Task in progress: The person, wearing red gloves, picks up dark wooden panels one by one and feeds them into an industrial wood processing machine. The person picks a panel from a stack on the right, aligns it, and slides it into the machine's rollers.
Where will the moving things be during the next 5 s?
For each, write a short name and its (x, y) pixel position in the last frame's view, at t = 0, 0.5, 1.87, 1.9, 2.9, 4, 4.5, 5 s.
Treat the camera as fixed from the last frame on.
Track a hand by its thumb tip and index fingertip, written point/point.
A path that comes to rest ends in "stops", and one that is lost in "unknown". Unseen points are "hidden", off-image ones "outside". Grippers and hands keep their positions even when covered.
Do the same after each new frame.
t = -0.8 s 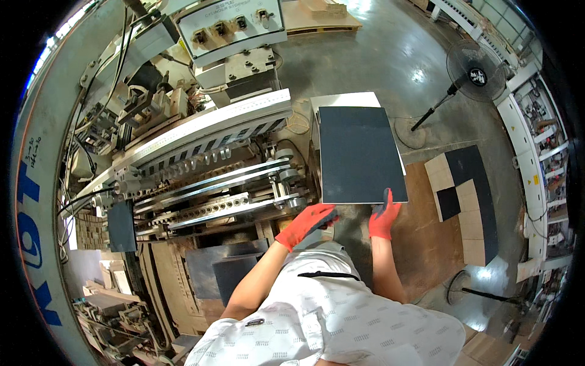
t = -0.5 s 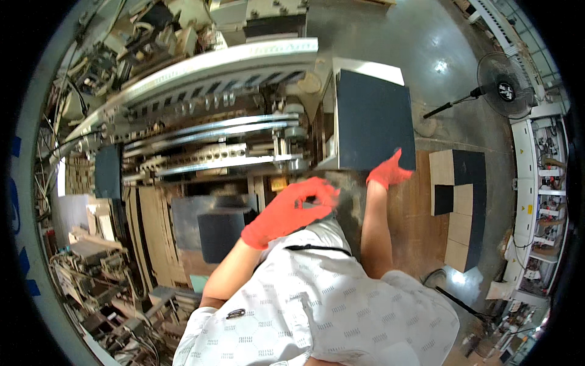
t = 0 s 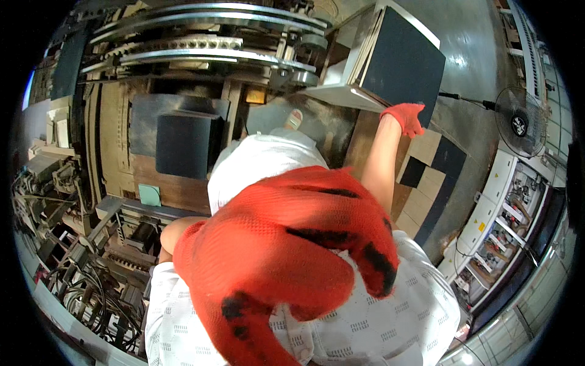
dark wooden panel: (185, 145) (185, 145) (183, 147) (190, 142) (183, 133) (177, 28) (172, 31) (169, 33)
left hand: outside/(284, 294) outside/(247, 297) (197, 167)/(200, 168) (194, 168)/(196, 168) (195, 164)/(193, 160) (179, 53)/(176, 53) (174, 63)/(180, 53) (164, 71)/(169, 55)
right hand: (420, 107)/(420, 132) (426, 108)/(427, 132) (245, 47)/(253, 29) (232, 48)/(240, 31) (244, 61)/(255, 51) (208, 48)/(228, 24) (203, 55)/(221, 45) (196, 57)/(213, 45)

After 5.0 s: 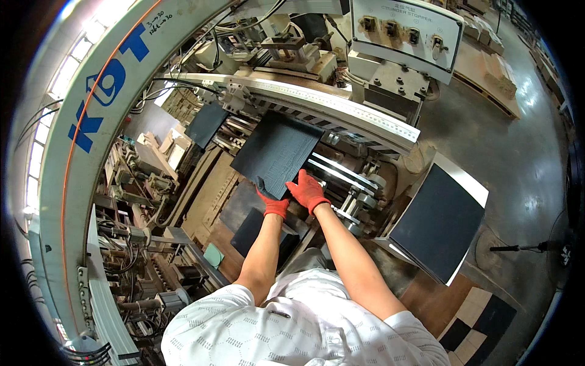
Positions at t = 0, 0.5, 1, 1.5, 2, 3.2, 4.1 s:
dark wooden panel: (277, 154) (275, 155) (277, 155) (282, 142) (275, 156) (282, 153) (281, 153)
left hand: (264, 181)/(272, 171) (256, 182)/(269, 173) (264, 178)/(252, 186) (135, 206)/(153, 212) (121, 222)/(124, 228) (293, 186)/(296, 182) (295, 187)/(294, 181)
right hand: (287, 183)/(301, 178) (286, 184)/(299, 179) (292, 179)/(305, 175) (297, 174)/(306, 169) (294, 177)/(304, 175) (298, 174)/(308, 173) (299, 175)/(311, 178)

